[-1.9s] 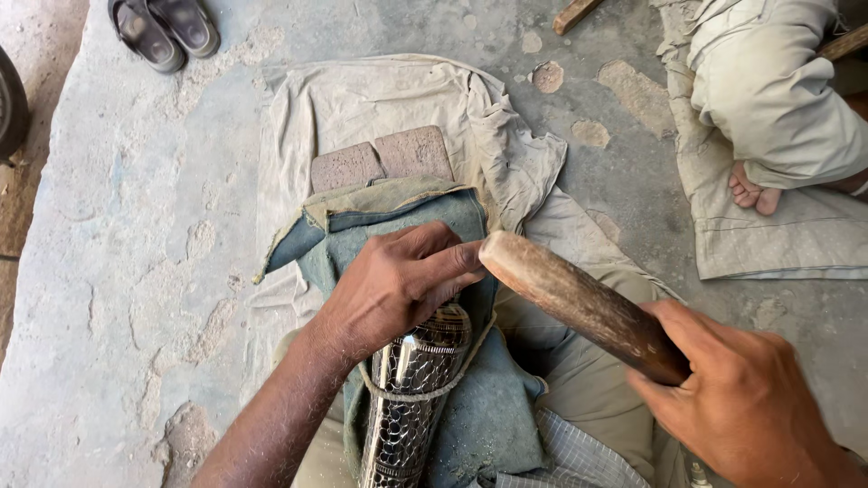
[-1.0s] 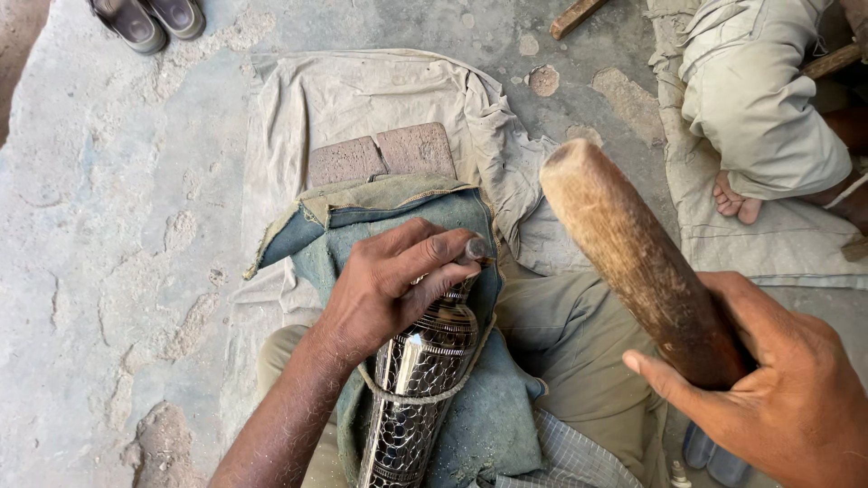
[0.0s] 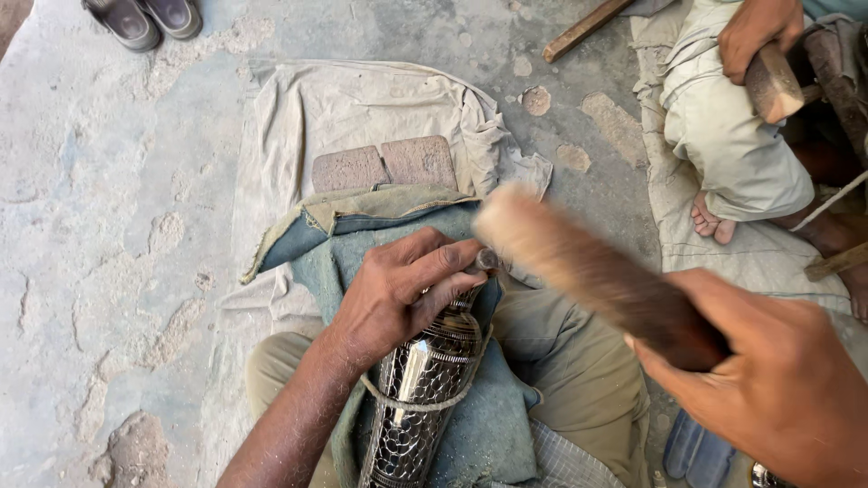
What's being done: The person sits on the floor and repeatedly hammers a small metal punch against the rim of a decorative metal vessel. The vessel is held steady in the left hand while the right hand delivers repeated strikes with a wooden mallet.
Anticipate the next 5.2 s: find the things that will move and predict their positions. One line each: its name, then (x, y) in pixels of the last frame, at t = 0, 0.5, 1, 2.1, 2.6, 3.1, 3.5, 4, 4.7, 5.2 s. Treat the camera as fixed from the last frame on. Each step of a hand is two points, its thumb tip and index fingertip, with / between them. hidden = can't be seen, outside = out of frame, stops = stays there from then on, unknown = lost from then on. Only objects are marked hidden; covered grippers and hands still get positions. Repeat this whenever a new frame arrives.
wooden mallet stick: (608, 282) (628, 276) (670, 257) (635, 275) (660, 272) (742, 286) (671, 284) (666, 294) (543, 381) (608, 363)
small metal punch: (473, 264) (469, 268) (471, 273) (477, 270) (476, 273) (489, 266) (500, 264) (511, 275) (385, 313) (503, 283)
engraved metal vase: (420, 390) (414, 395) (413, 404) (413, 400) (414, 400) (426, 402) (437, 402) (438, 401) (439, 386) (455, 388)
left hand: (479, 286)/(478, 252) (473, 293)/(476, 259) (473, 298)/(476, 258) (474, 290)/(485, 250) (472, 292)/(484, 256) (498, 289)/(500, 255) (498, 288)/(501, 254) (499, 296)/(514, 262) (419, 332)/(405, 303) (498, 305)/(519, 267)
right hand: (638, 348)/(656, 293) (644, 351)/(673, 310) (664, 333)/(706, 290) (647, 351)/(675, 318) (639, 347)/(666, 282) (675, 393)/(695, 319) (659, 366)/(698, 323) (653, 363)/(688, 319) (528, 386)/(528, 367) (554, 419)/(558, 367)

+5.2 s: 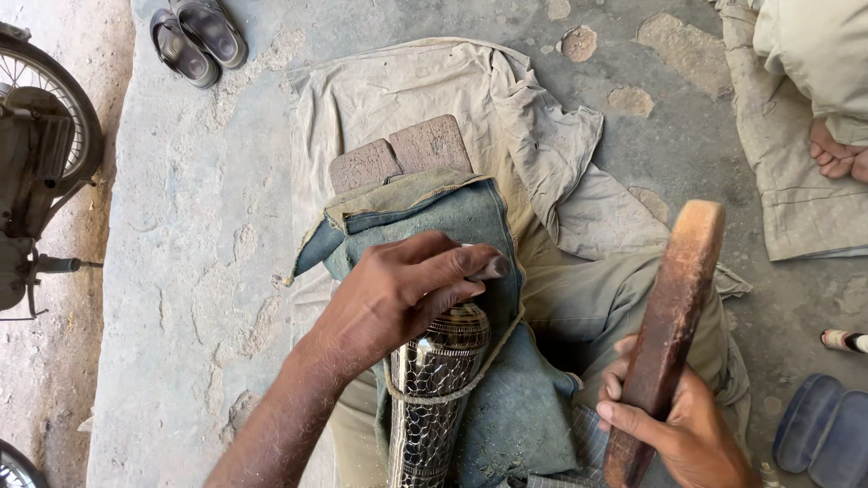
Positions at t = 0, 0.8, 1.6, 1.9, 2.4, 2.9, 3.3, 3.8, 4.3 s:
wooden mallet stick: (665, 342) (683, 295) (714, 293) (619, 310) (692, 301) (626, 313) (673, 301) (700, 306) (620, 311)
small metal punch: (483, 270) (504, 275) (508, 276) (509, 276) (507, 276) stops
engraved metal vase: (434, 382) (431, 375) (430, 377) (428, 380) (426, 382) (421, 386) stops
left hand: (480, 294)/(499, 251) (479, 288)/(518, 251) (485, 285)/(522, 257) (486, 289)/(518, 262) (489, 296)/(517, 261) (487, 298)/(512, 261) (484, 297)/(518, 260) (483, 299)/(519, 267) (480, 299)/(513, 265)
right hand: (597, 405)/(607, 347) (643, 331)/(665, 307) (653, 339)/(669, 318) (641, 364)/(651, 318) (639, 341)/(665, 317) (646, 361)/(658, 313) (651, 344)/(660, 323) (657, 336)/(678, 322) (648, 362)/(656, 318)

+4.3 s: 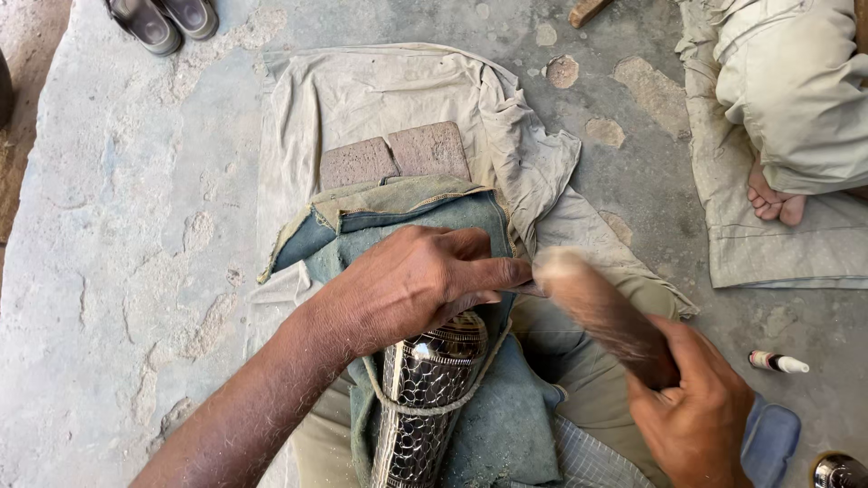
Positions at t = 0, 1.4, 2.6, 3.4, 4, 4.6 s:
wooden mallet stick: (613, 323) (733, 317) (587, 445) (603, 372) (602, 227) (642, 227)
small metal punch: (521, 286) (497, 268) (404, 412) (447, 236) (458, 237) (451, 242)
engraved metal vase: (427, 392) (425, 392) (432, 367) (435, 379) stops
left hand: (497, 304)/(532, 273) (489, 294)/(504, 255) (430, 429)/(411, 404) (465, 268)/(452, 229) stops
right hand: (627, 370)/(640, 330) (640, 363)/(666, 340) (488, 246)/(474, 244) (585, 361)/(580, 338) (702, 278)/(671, 180) (751, 281)/(712, 176)

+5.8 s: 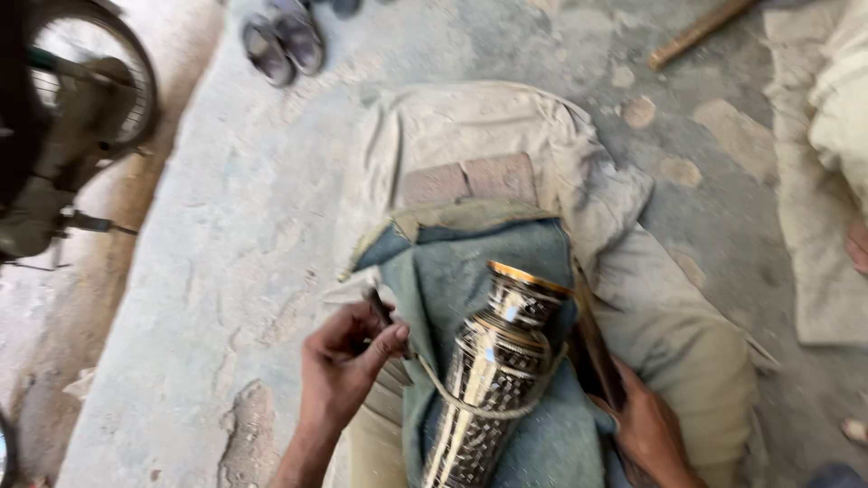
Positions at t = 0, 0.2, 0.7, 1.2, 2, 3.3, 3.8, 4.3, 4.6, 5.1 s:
wooden mallet stick: (601, 363) (605, 371) (776, 342) (702, 357) (701, 360) (775, 340) (695, 364) (843, 336) (710, 362) (758, 340)
small metal punch: (384, 317) (468, 293) (571, 307) (572, 309) (571, 305) (568, 300) (559, 302) (567, 301) (558, 303) (567, 300)
left hand: (402, 333)/(391, 322) (481, 325)/(475, 303) (560, 328)/(579, 290) (559, 326)/(580, 289) (562, 324)/(586, 286) (557, 323)/(579, 286) stops
right hand: (588, 393)/(614, 351) (593, 407)/(621, 367) (680, 438)/(700, 410) (732, 410)/(767, 379) (730, 413)/(766, 382) (723, 405)/(759, 374) (716, 407)/(754, 378) (727, 404)/(758, 372) (746, 405)/(769, 362) (743, 400)/(771, 362)

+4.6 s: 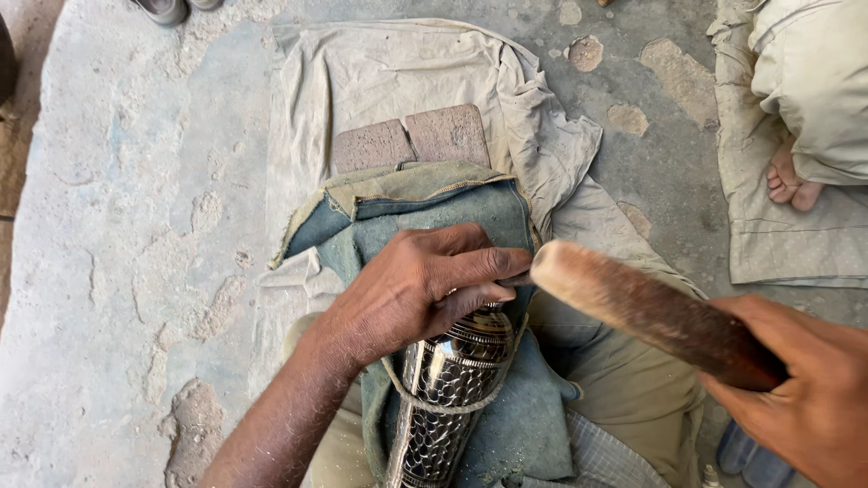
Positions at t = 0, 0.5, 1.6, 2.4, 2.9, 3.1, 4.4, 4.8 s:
wooden mallet stick: (662, 317) (709, 292) (654, 321) (669, 269) (668, 256) outside (816, 223) (661, 264)
small metal punch: (515, 279) (525, 275) (506, 281) (503, 262) (510, 260) (513, 257) (510, 262) (513, 267)
left hand: (513, 301)/(534, 259) (512, 303)/(535, 258) (509, 301)/(520, 263) (508, 290)/(507, 241) (511, 288)/(513, 241) (510, 285)/(512, 237) (509, 284)/(512, 243) (507, 289)/(519, 242)
right hand: (697, 358)/(719, 315) (694, 354)/(722, 314) (675, 375)/(698, 325) (755, 320)/(759, 258) (767, 311)/(770, 252) (767, 291)/(787, 270) (781, 303)/(818, 237) (772, 312)/(782, 243)

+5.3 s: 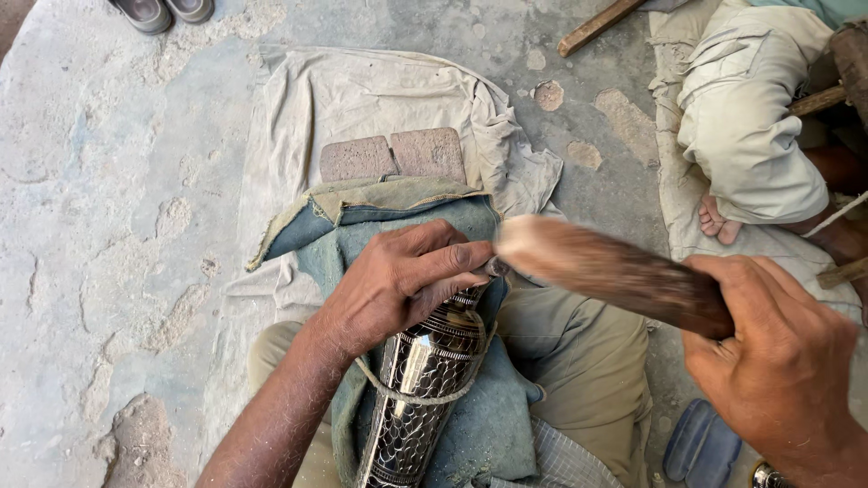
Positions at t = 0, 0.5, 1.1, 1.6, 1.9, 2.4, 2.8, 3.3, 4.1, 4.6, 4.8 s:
wooden mallet stick: (618, 277) (730, 241) (631, 250) (780, 177) (789, 156) (605, 241) (683, 187) (607, 253) (830, 220) (570, 312) (526, 361)
small metal punch: (486, 268) (463, 257) (466, 259) (474, 258) (477, 256) (474, 253) (479, 255) (483, 259) (477, 250) (373, 288) (394, 399)
left hand: (482, 287)/(492, 252) (478, 280)/(472, 251) (476, 279)/(474, 243) (478, 277)/(478, 245) (480, 276)/(480, 241) (483, 278)/(480, 239) (482, 281)/(478, 246) (483, 283)/(484, 245) (481, 278)/(476, 239) (411, 311)/(385, 276) (422, 425)/(398, 388)
right hand: (703, 317)/(706, 272) (685, 312)/(710, 270) (696, 309)/(704, 247) (695, 284)/(722, 230) (681, 269)/(699, 227) (695, 305)/(696, 240) (674, 287)/(688, 231) (688, 299)/(706, 228) (703, 265)/(733, 240) (578, 369)/(592, 306) (538, 369)/(544, 328)

